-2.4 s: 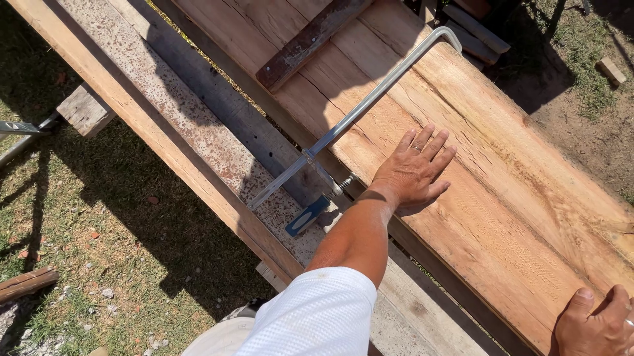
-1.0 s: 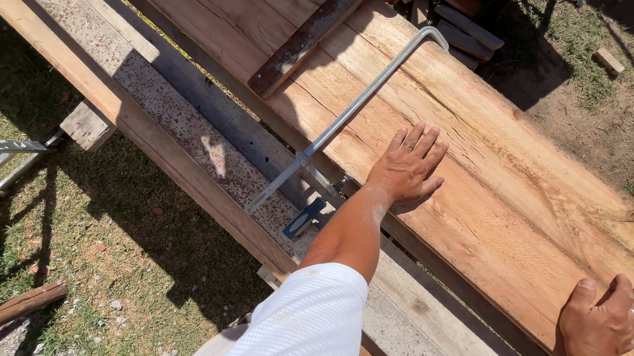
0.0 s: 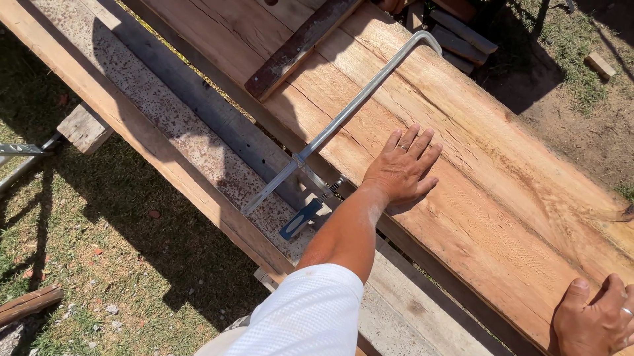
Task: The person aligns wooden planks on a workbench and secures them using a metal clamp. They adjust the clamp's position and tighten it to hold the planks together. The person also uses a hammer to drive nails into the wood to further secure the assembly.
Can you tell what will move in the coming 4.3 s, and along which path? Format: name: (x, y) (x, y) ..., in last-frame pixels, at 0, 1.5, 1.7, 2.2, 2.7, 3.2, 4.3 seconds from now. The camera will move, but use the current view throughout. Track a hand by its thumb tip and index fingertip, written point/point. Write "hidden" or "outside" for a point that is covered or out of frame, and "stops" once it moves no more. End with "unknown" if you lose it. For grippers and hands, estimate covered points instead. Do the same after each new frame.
right hand: (583, 280)/(616, 275) (587, 294)/(620, 286) (586, 292)/(619, 286) (452, 222)/(486, 215) (444, 214)/(476, 208) (514, 237)/(551, 226) (517, 241)/(550, 231)

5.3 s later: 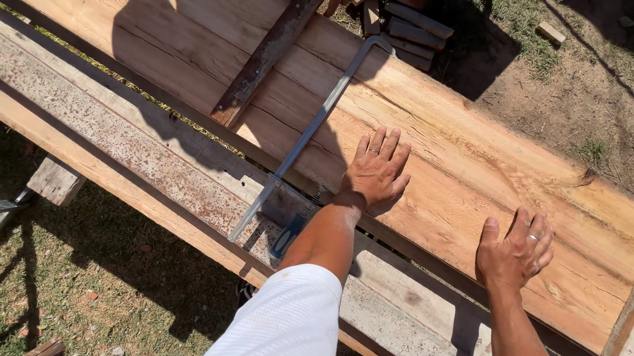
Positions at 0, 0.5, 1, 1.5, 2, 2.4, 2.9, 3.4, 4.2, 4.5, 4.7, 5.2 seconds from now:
left hand: (408, 177)/(408, 144) (410, 177)/(409, 144) (410, 178)/(409, 145) (411, 177)/(411, 145) (413, 178)/(412, 146) (413, 178)/(412, 145) (411, 178)/(410, 144) (413, 174)/(412, 142) (416, 171)/(416, 139) (408, 171)/(409, 140) (387, 156)/(390, 132) (197, 198)/(209, 193)
right hand: (492, 222)/(522, 209) (493, 223)/(522, 211) (494, 223)/(523, 211) (496, 223)/(523, 211) (498, 223)/(524, 212) (498, 223)/(524, 213) (497, 224)/(523, 212) (498, 220)/(525, 208) (512, 227)/(530, 216) (299, 312)/(311, 302) (230, 344)/(248, 331) (273, 296)/(289, 284)

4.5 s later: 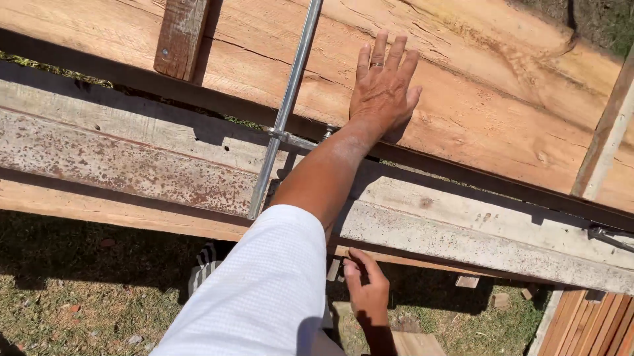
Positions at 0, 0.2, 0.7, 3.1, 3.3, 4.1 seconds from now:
metal bar clamp with blue handle: (293, 84) (293, 84) (293, 84) (291, 63) (291, 72) (292, 77)
left hand: (419, 86)/(417, 47) (413, 77)/(407, 45) (211, 200)/(219, 187) unknown
right hand: (349, 262)/(352, 246) (291, 311)/(297, 291) (321, 259)/(328, 240) (297, 149)/(301, 145) (290, 147)/(295, 144) (301, 156)/(324, 141)

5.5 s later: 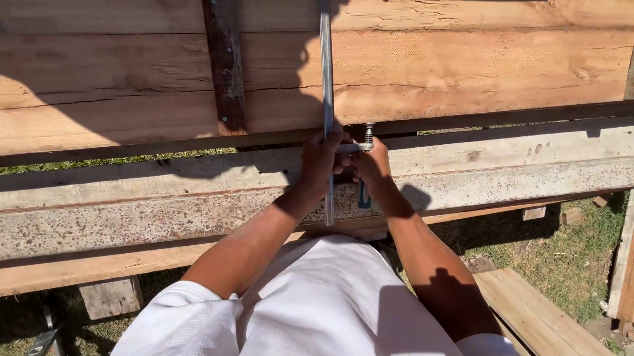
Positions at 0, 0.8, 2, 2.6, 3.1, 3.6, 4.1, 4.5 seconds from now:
right hand: (348, 145)/(352, 149) (360, 157)/(356, 148) (364, 155)/(361, 145) (363, 155)/(358, 146) (354, 145)/(355, 150) (348, 150)/(351, 157) (346, 159)/(351, 160) (343, 158)/(347, 153)

